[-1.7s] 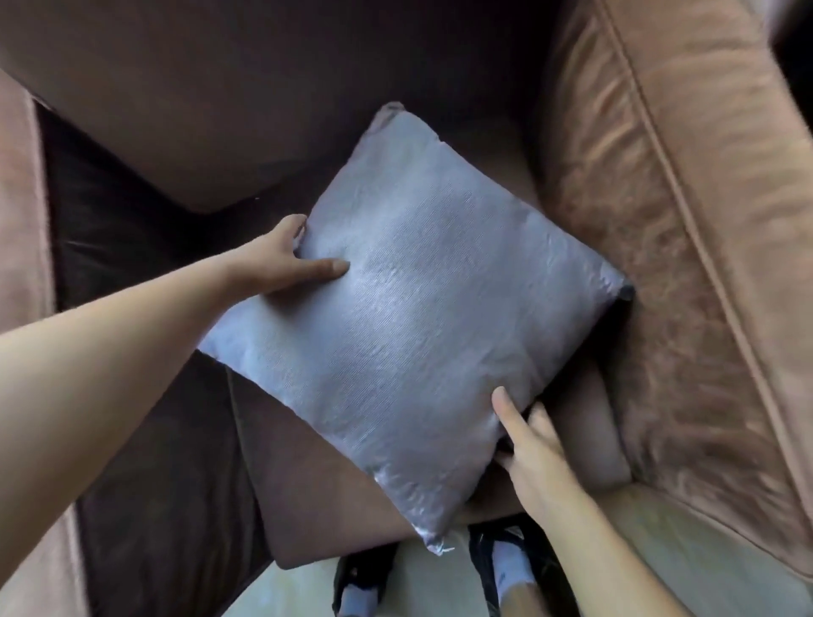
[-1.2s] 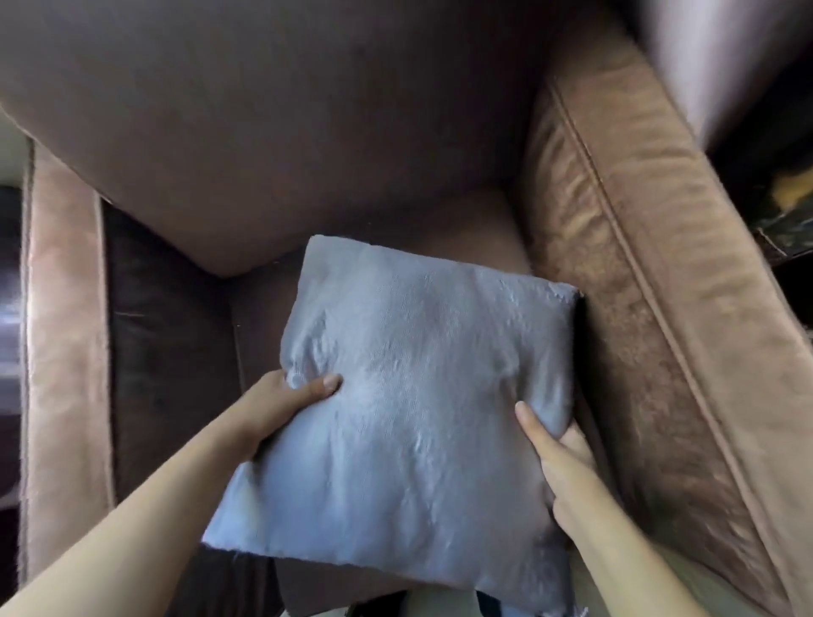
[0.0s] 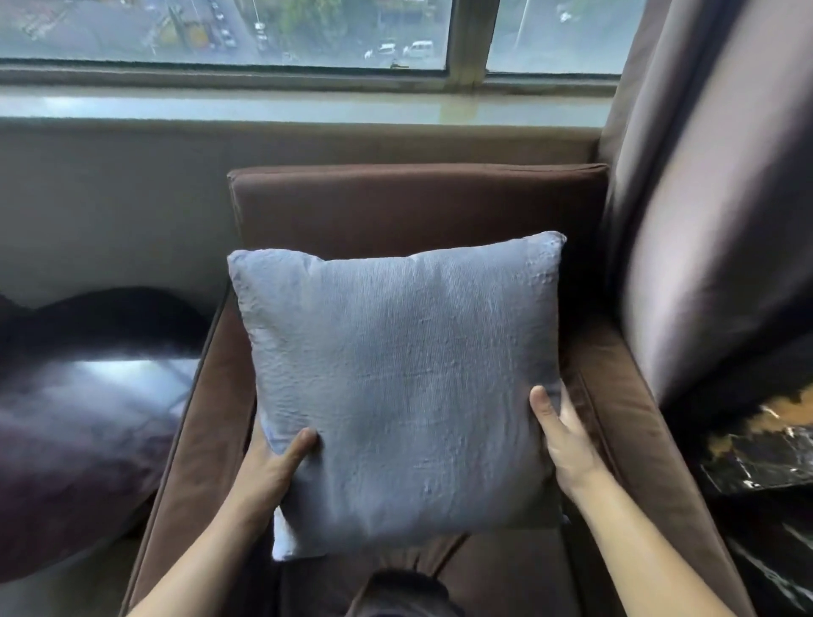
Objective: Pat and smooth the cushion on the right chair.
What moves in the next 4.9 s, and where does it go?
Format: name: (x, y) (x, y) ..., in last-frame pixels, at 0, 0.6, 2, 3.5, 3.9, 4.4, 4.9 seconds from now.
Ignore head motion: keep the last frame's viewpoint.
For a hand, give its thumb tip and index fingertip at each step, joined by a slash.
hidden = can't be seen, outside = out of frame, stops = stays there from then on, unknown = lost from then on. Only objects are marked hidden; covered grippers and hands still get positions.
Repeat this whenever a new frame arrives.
light blue-gray square cushion: (410, 396) (410, 388) (417, 391) (413, 390) (410, 384) (393, 383) (394, 379)
left hand: (316, 429)/(296, 390) (342, 411)/(331, 382) (395, 342)/(389, 297) (383, 362)/(359, 330) (357, 340)/(334, 324) (329, 339)/(330, 344) (345, 371)/(325, 374)
right hand: (528, 390)/(522, 370) (498, 382)/(499, 373) (420, 345)/(428, 297) (460, 333)/(492, 330) (463, 324)/(487, 323) (315, 330)/(326, 312) (318, 323)/(334, 324)

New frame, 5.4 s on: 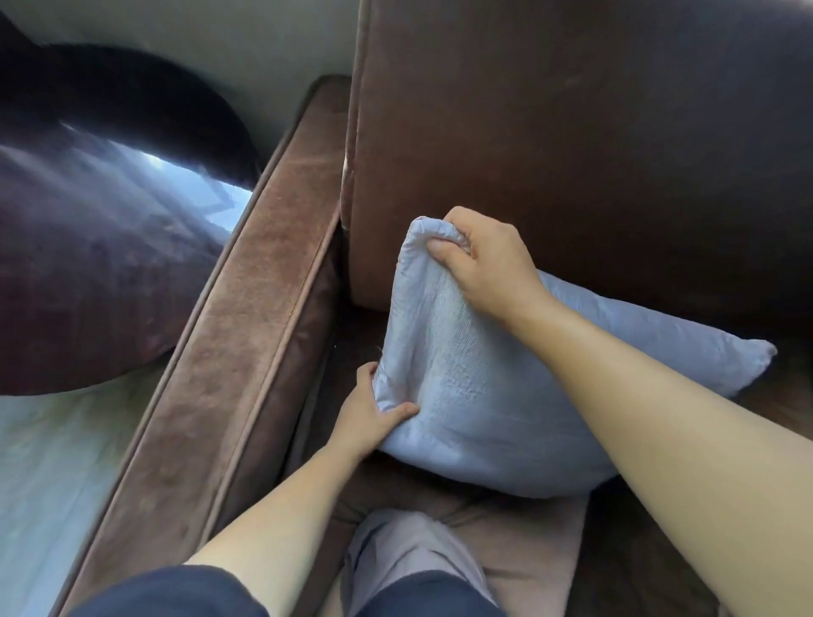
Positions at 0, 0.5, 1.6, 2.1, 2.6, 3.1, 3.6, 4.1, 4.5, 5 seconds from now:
light blue-gray square cushion: (514, 379) (518, 378) (518, 382) (532, 401) (556, 401) (570, 384) (537, 356) (506, 354) (561, 376) (522, 364)
left hand: (419, 406)/(384, 366) (405, 434)/(378, 400) (399, 446)/(372, 374) (507, 315)/(507, 265) (682, 374)/(679, 322) (725, 356)/(695, 333) (740, 335)/(693, 327) (728, 326)/(699, 332) (733, 329)/(699, 333) (719, 328)/(704, 337)
right hand: (434, 239)/(455, 251) (437, 234)/(452, 247) (448, 267)/(464, 244) (541, 328)/(563, 287) (717, 355)/(734, 334) (707, 371)/(681, 351) (613, 423)/(570, 421) (563, 467)/(551, 479) (709, 355)/(677, 346) (592, 418)/(578, 423)

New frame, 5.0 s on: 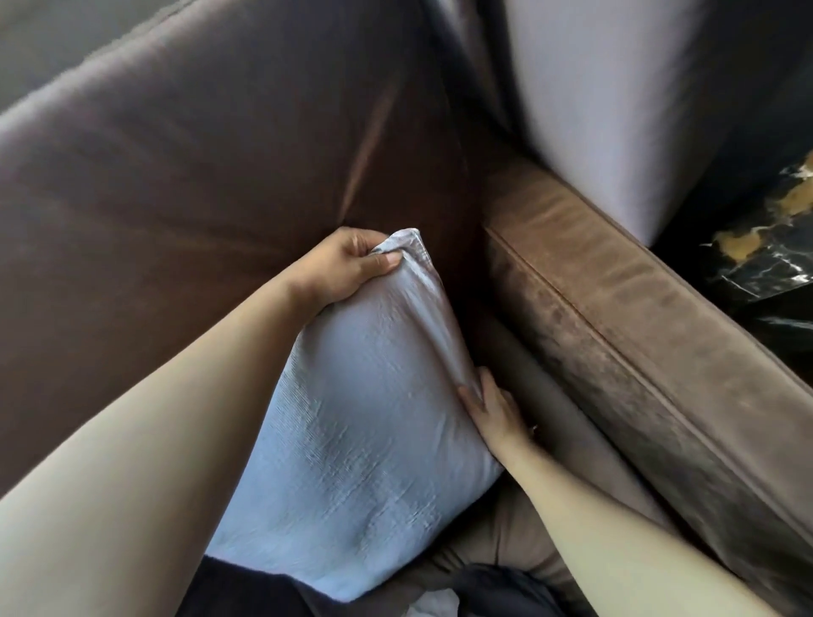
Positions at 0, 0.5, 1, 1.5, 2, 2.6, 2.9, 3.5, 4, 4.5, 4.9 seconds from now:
light blue-gray square cushion: (346, 430) (357, 434) (318, 513) (315, 514) (309, 511) (311, 515) (310, 508) (296, 516) (329, 476) (333, 471) (333, 465)
left hand: (400, 256)/(398, 276) (409, 258)/(399, 281) (284, 452)/(269, 369) (212, 505)/(166, 475) (90, 527)/(107, 513) (78, 526)/(84, 534) (81, 518)/(86, 523) (132, 536)/(146, 507) (316, 605)/(323, 585) (352, 595)/(343, 607) (356, 598)/(346, 616)
right hand: (451, 384)/(468, 379) (501, 434)/(510, 406) (260, 399)/(256, 342) (302, 389)/(351, 335) (411, 261)/(401, 269) (425, 251)/(419, 268) (431, 245)/(425, 257) (178, 402)/(173, 384) (102, 515)/(119, 509) (101, 504)/(116, 506) (99, 501)/(119, 502)

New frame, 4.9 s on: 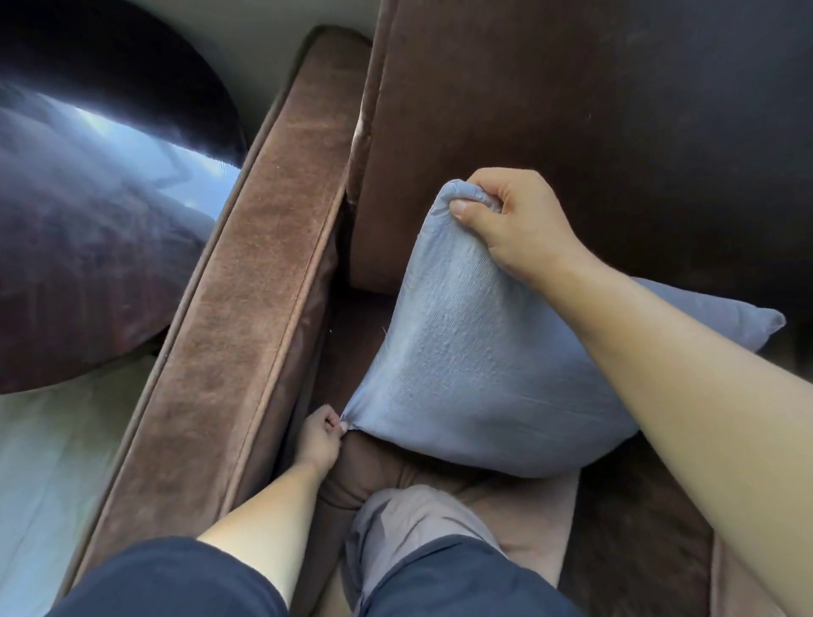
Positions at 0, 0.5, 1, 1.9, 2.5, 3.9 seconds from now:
light blue-gray square cushion: (521, 356) (519, 361) (550, 371) (563, 367) (524, 326) (568, 392)
left hand: (342, 428)/(335, 432) (341, 432)/(337, 432) (371, 277)/(380, 279) (762, 339)/(743, 316) (785, 307)/(716, 297) (568, 341)/(533, 250)
right hand: (457, 204)/(475, 223) (452, 205)/(467, 224) (578, 266)/(579, 253) (653, 406)/(675, 401) (558, 475)/(555, 472) (625, 322)/(648, 257)

